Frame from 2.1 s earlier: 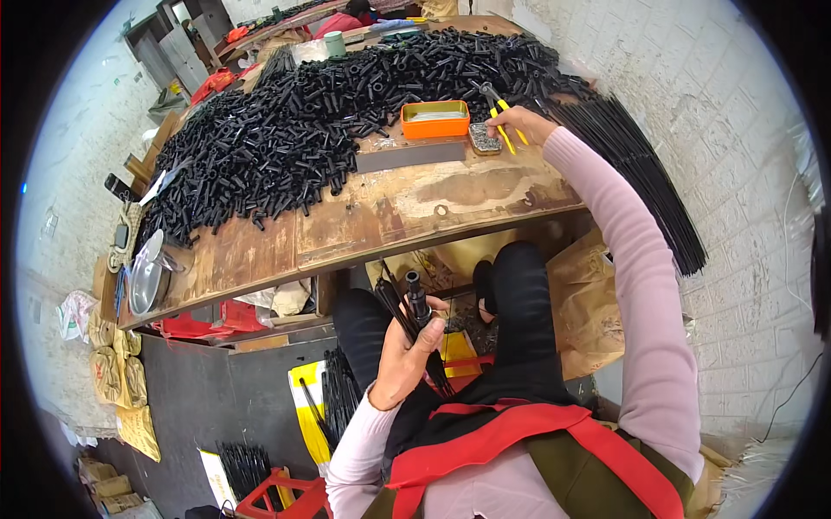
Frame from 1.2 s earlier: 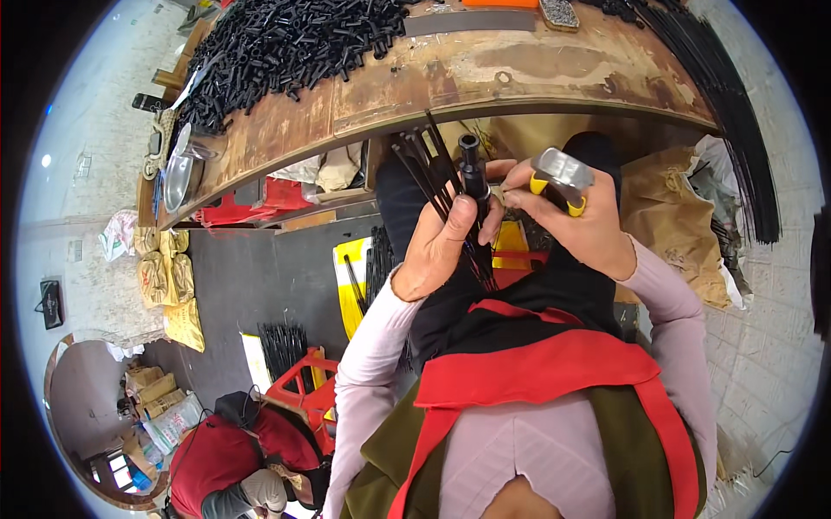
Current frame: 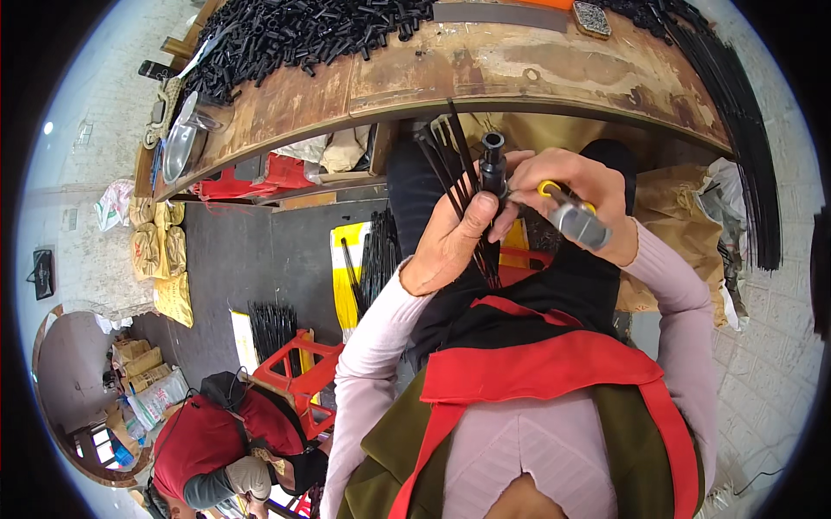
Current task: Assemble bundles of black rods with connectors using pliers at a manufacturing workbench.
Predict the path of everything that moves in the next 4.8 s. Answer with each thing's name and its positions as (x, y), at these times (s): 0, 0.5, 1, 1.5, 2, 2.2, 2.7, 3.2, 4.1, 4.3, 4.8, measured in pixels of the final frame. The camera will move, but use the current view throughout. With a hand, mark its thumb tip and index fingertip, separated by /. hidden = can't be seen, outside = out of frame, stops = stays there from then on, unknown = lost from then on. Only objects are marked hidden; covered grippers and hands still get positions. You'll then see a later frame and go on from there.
yellow-handled pliers: (571, 214) (560, 217) (570, 238) (580, 199) (647, 95) stops
black rod bundle with tube connector: (473, 195) (483, 193) (470, 203) (500, 175) (393, 162) (522, 180) (572, 220) (549, 215) (556, 212) (549, 161) (552, 173)
left hand: (493, 194)/(520, 159) (480, 183)/(525, 176) (478, 203)/(516, 198) (508, 173)/(544, 178) (250, 140)/(288, 114) (349, 134)/(372, 133) (569, 173)/(580, 172) (558, 200)/(553, 181) (556, 203)/(555, 191) (549, 142)/(546, 135) (558, 163)/(557, 159)
right hand: (528, 206)/(526, 189) (571, 231)/(559, 222) (564, 248)/(574, 268) (587, 224)/(594, 212) (576, 226)/(570, 213) (619, 229)/(620, 185) (586, 225)/(595, 209) (567, 201)/(572, 187) (579, 201)/(582, 184) (634, 72)/(629, 58) (643, 33)/(646, 21)

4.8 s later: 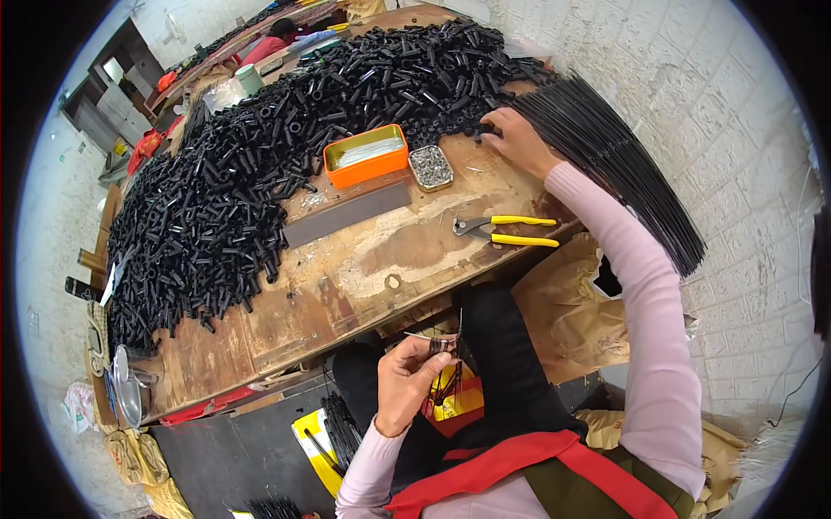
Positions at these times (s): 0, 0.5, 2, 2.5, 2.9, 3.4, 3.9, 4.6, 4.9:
yellow-handled pliers: (506, 230) (506, 230) (506, 230) (506, 230) (506, 230) (506, 230) (506, 230) (492, 213) (483, 349)
black rod bundle with tube connector: (444, 367) (470, 383) (541, 394) (503, 398) (419, 424) (355, 438) (350, 425) (389, 410) (409, 432)
round black plastic cap: (488, 128) (480, 320) (569, 360) (501, 356) (380, 388) (301, 426) (294, 402) (352, 384) (383, 419)
left hand: (446, 357)/(445, 349) (485, 364)/(482, 322) (549, 369)/(551, 360) (513, 367)/(482, 368) (415, 403)/(366, 381) (326, 438)/(299, 409) (310, 413)/(279, 372) (380, 383)/(362, 370) (417, 419)/(403, 383)
right hand: (485, 136)/(483, 120) (491, 329)/(477, 315) (582, 374)/(579, 351) (518, 370)/(519, 355) (420, 407)/(420, 399) (360, 424)/(357, 416) (352, 407)/(353, 399) (503, 230)/(505, 209) (482, 368)/(464, 348)

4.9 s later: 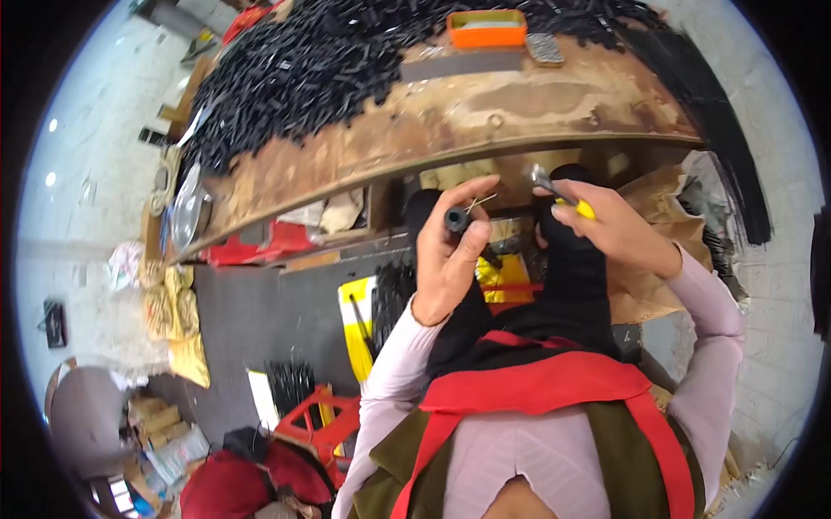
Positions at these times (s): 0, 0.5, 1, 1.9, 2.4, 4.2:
yellow-handled pliers: (564, 193) (514, 273) (537, 289) (529, 266) (524, 271) (559, 31)
black rod bundle with tube connector: (478, 241) (466, 303) (475, 301) (468, 280) (469, 281) (485, 240)
round black plastic cap: (457, 219) (456, 286) (471, 287) (457, 258) (456, 263) (482, 223)
left hand: (491, 225)/(487, 188) (488, 300)/(493, 246) (508, 316)/(512, 256) (485, 277)/(496, 237) (481, 278)/(485, 254) (499, 228)/(506, 206)
right hand: (558, 213)/(544, 195) (542, 257)/(499, 227) (557, 294)/(551, 263) (557, 278)/(549, 247) (535, 293)/(528, 276) (541, 35)/(543, 42)

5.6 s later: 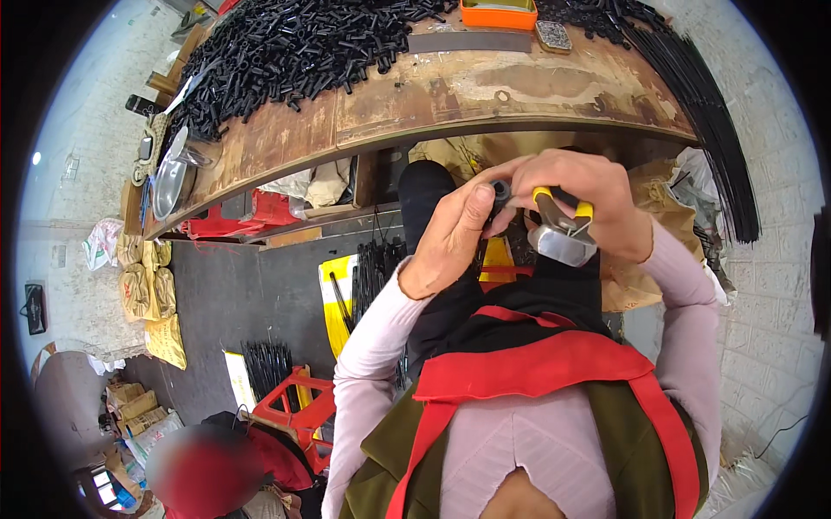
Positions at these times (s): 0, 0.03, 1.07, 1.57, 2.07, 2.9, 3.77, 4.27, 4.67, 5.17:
yellow-handled pliers: (562, 226) (561, 220) (565, 237) (593, 234) (630, 98) (646, 111) stops
black rod bundle with tube connector: (500, 208) (499, 208) (492, 222) (531, 224) (227, 197) (346, 312) hidden hidden hidden hidden
round black plastic cap: (499, 192) (498, 192) (490, 205) (529, 213) (88, 86) hidden hidden hidden hidden hidden
bundle of loose black rods: hidden hidden hidden hidden hidden hidden outside outside outside (425, 11)
left hand: (486, 184)/(516, 168) (482, 183)/(514, 163) (483, 202)/(504, 214) (522, 202)/(539, 220) (126, 91)/(153, 76) (351, 283)/(344, 283) (511, 225)/(521, 200) (570, 43)/(575, 57) (419, 19)/(422, 32) (436, 40)/(458, 41)
right hand: (537, 199)/(524, 183) (531, 197)/(522, 177) (555, 249)/(587, 282) (590, 253)/(587, 237) (624, 108)/(634, 103) (702, 113)/(706, 111) outside outside outside outside

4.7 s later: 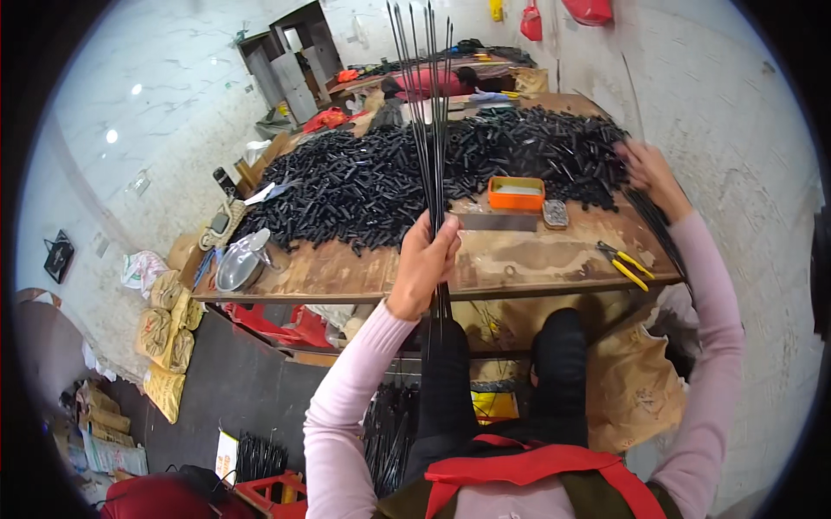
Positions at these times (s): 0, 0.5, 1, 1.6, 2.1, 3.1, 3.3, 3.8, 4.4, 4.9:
bundle of loose black rods: (432, 182) (460, 209) (504, 280) (494, 290) (501, 275) (506, 274) (503, 265) (543, 273) (499, 255) (501, 236)
single black hinged rod: hidden hidden hidden (666, 217) (699, 158) hidden hidden hidden hidden hidden
left hand: (455, 216)/(456, 225) (464, 232)/(478, 232) (490, 269)/(521, 274) (493, 313)/(513, 307) (503, 297)/(516, 293) (500, 290)/(520, 294) (493, 256)/(518, 261) (501, 231)/(526, 233) (494, 252)/(497, 243) (504, 263)/(512, 241)
right hand: (629, 149)/(624, 158) (581, 164)/(574, 145) (510, 209)/(489, 229) (663, 193)/(652, 211) (700, 141)/(693, 159) (513, 206)/(477, 225) (495, 216)/(475, 215) (521, 298)/(512, 294) (491, 295)/(487, 287) (522, 187)/(522, 186)

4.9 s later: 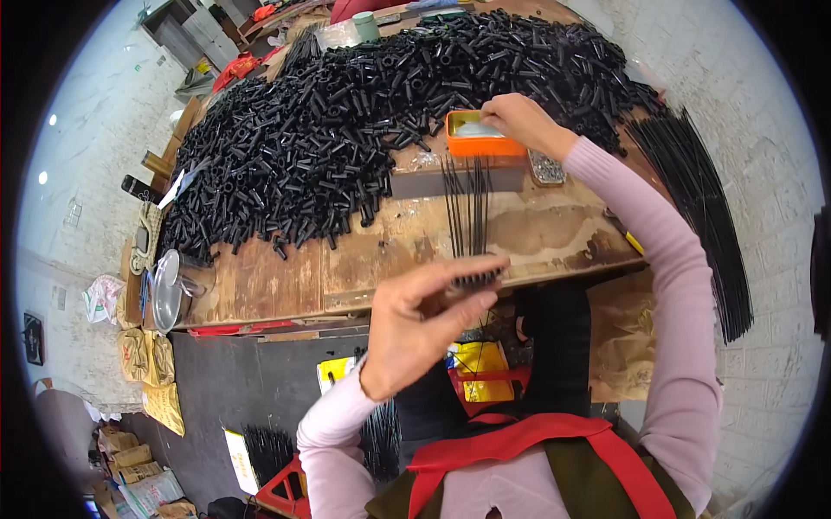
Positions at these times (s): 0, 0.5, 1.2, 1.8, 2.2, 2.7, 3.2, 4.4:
bundle of loose black rods: (473, 253) (464, 255) (462, 279) (460, 283) (458, 286) (455, 285) (463, 282) (473, 266)
thin silver wire: hidden (485, 129) (493, 233) (497, 241) (487, 251) (460, 254) (463, 253) (474, 358)
left hand: (482, 299)/(493, 263) (475, 271)/(475, 235) (468, 244)/(479, 223) (467, 256)/(476, 230) (468, 262)/(476, 232) (460, 270)/(465, 240) (478, 284)/(475, 235) (461, 281)/(494, 244)
right hand: (489, 124)/(487, 121) (506, 138)/(495, 125) (554, 253)/(489, 230) (558, 252)/(532, 233) (551, 263)/(515, 245) (549, 271)/(502, 258) (545, 253)/(501, 231) (508, 171)/(490, 157)

